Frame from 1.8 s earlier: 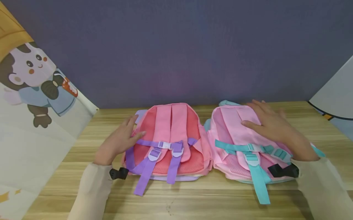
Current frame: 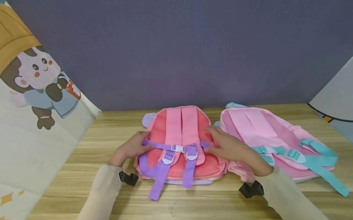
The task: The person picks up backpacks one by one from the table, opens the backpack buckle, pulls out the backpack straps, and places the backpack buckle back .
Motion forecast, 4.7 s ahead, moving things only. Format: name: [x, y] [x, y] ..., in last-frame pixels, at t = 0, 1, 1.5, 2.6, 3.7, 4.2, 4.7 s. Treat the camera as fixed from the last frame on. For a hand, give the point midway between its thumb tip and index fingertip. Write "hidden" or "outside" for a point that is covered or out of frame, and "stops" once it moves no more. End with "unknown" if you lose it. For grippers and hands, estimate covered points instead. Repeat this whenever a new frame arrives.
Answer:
coral pink backpack with purple straps: [181, 145] [204, 144] stops
light pink backpack with teal straps: [270, 144] [291, 144] stops
left hand: [154, 139] [175, 141] [177, 138] [202, 146] [199, 150] stops
right hand: [207, 140] [228, 144] [227, 143] [203, 144] [203, 150] stops

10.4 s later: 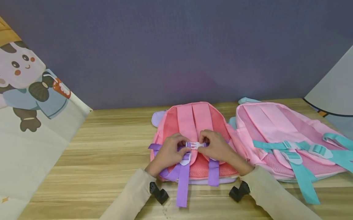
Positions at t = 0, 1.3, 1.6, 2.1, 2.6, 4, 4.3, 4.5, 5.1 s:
right hand: [202, 148] [201, 149] [198, 147] [192, 147] stops

